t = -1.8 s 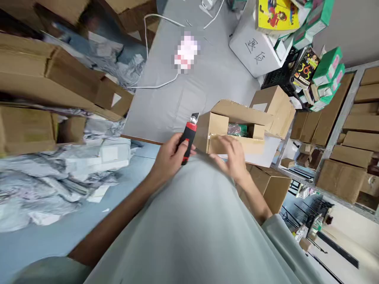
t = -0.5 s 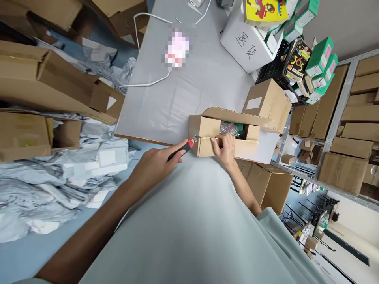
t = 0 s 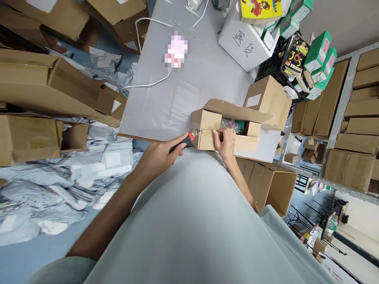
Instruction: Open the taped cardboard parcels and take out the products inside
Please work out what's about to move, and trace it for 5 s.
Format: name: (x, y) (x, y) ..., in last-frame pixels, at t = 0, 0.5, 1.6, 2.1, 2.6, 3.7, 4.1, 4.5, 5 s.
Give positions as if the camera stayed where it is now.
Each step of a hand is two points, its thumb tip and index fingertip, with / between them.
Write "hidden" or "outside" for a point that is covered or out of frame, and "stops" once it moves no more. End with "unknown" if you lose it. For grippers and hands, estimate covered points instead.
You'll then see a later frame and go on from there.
red and black utility knife: (184, 142) (181, 155) (171, 144) (249, 140) (252, 147) hidden hidden hidden (267, 146)
long cardboard parcel with bubble wrap: (227, 129) (228, 129) (229, 127) (251, 114) (237, 119) (239, 129) (241, 129) (233, 130) (235, 129)
left hand: (184, 145)/(187, 136) (180, 156)/(185, 146) (176, 141)/(179, 137) (260, 140)/(256, 137) (228, 134)/(230, 127) (224, 146)/(227, 153) (237, 139)/(230, 145) (221, 142)/(221, 139) (216, 136)/(221, 124)
right hand: (214, 131)/(216, 134) (214, 130)/(215, 133) (212, 129)/(213, 128) (241, 149)/(251, 139) (251, 144)/(252, 148) unknown

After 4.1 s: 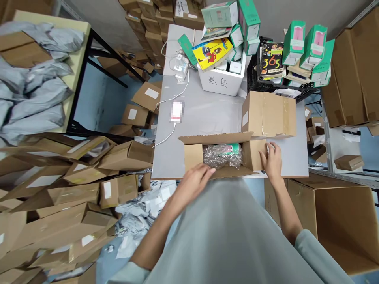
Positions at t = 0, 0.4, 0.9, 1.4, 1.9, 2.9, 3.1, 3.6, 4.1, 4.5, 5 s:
long cardboard parcel with bubble wrap: (220, 156) (220, 157) (218, 157) (218, 156) (218, 156) (219, 162) (213, 162) (213, 162) (213, 162) (220, 164) (168, 160)
green product box with pink bottle picture: (227, 149) (227, 149) (227, 149) (227, 149) (224, 150) (246, 160) (250, 160) (265, 137) (260, 129) stops
left hand: (212, 170)/(210, 176) (207, 173)/(209, 169) (195, 171)/(198, 158) (225, 169)/(229, 154) (220, 171)/(221, 169) (218, 165)/(226, 156) (216, 155)/(220, 138) (251, 128)/(244, 119) (256, 119)/(248, 116) (186, 159)/(170, 151) (124, 187)/(134, 181)
right hand: (261, 150)/(263, 146) (249, 156)/(254, 150) (242, 157)/(240, 151) (233, 164)/(224, 161) (231, 155)/(231, 150) (271, 169)/(277, 158) (277, 170)/(282, 159) (289, 146)/(283, 142) (279, 141)/(272, 139) (265, 172)/(253, 162) (193, 151)/(195, 142)

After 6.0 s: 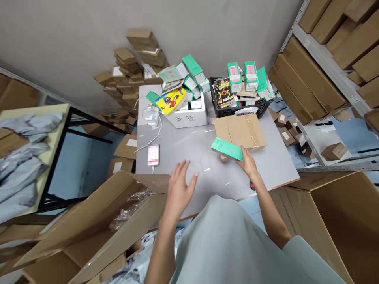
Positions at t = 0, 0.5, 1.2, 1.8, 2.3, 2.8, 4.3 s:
green product box with pink bottle picture: (227, 149) (221, 163) (210, 182) (209, 190) (210, 190) (211, 187) (207, 184)
left hand: (197, 172)/(192, 161) (194, 162)/(190, 153) (194, 193)/(197, 177) (196, 205)/(201, 187) (197, 209)/(204, 191) (205, 200)/(206, 186) (204, 200)/(208, 184)
right hand: (237, 161)/(240, 146) (229, 176)/(226, 174) (227, 166)/(223, 165) (214, 180)/(217, 164) (225, 178)/(225, 163) (219, 178)/(221, 163) (213, 176)/(216, 156)

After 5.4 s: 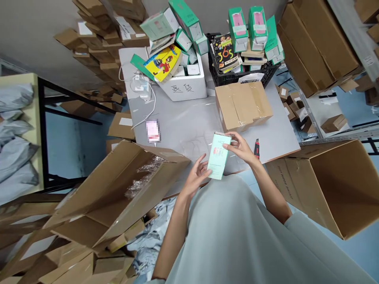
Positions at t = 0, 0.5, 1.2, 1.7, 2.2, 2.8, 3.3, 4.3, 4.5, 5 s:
green product box with pink bottle picture: (219, 156) (216, 158) (218, 160) (217, 155) (221, 159) (218, 160) (218, 157) (215, 153) (211, 163) (220, 154)
left hand: (211, 169)/(207, 154) (207, 172)/(211, 162) (212, 175)/(216, 161) (219, 170)/(215, 155) (212, 173)/(216, 161) (207, 176)/(215, 165) (215, 170)/(213, 159) (215, 168)/(210, 153) (213, 162)/(206, 150) (214, 169)/(213, 155)
right hand: (223, 146)/(225, 137) (228, 142)/(225, 129) (224, 143)/(222, 134) (220, 142)/(222, 135) (223, 145)/(221, 136) (225, 144)/(219, 132) (218, 145)/(219, 137) (219, 161)/(216, 151) (220, 176)/(212, 172) (226, 142)/(227, 134)

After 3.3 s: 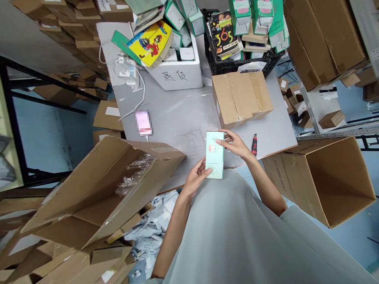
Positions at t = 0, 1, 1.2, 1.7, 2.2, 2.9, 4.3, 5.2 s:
green product box with pink bottle picture: (214, 155) (211, 150) (207, 161) (217, 152) (222, 161) (218, 158) (211, 159) (211, 159)
left hand: (212, 168)/(210, 155) (211, 166)/(206, 149) (209, 160)/(202, 147) (211, 167)/(209, 152) (219, 163)/(206, 147) (218, 161)/(211, 148) (214, 164)/(209, 151) (205, 155)/(210, 152)
right hand: (215, 142)/(216, 133) (216, 160)/(213, 149) (217, 175)/(208, 171) (224, 140)/(225, 131) (213, 148)/(214, 156) (224, 149)/(222, 152) (215, 161)/(210, 154) (215, 163)/(209, 156)

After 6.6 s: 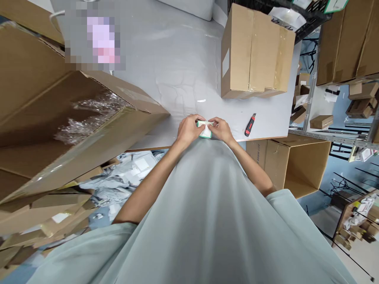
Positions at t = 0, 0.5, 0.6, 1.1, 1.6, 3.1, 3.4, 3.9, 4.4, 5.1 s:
green product box with pink bottle picture: (205, 129) (206, 129) (205, 129) (206, 130) (204, 130) (233, 110) (245, 91) (261, 80) outside outside
left hand: (202, 126)/(204, 122) (204, 126)/(206, 120) (203, 126)/(206, 119) (204, 127)/(207, 121) (196, 117)/(197, 124) (226, 123)/(221, 106) (242, 104)/(228, 90) (258, 92)/(243, 82) (328, 28)/(309, 9) outside
right hand: (208, 126)/(208, 123) (214, 124)/(211, 125) (215, 124)/(209, 123) (214, 126)/(208, 124) (212, 120)/(210, 127) (233, 122)/(243, 98) (247, 116)/(246, 95) (266, 102)/(259, 86) (330, 38)/(316, 31) outside

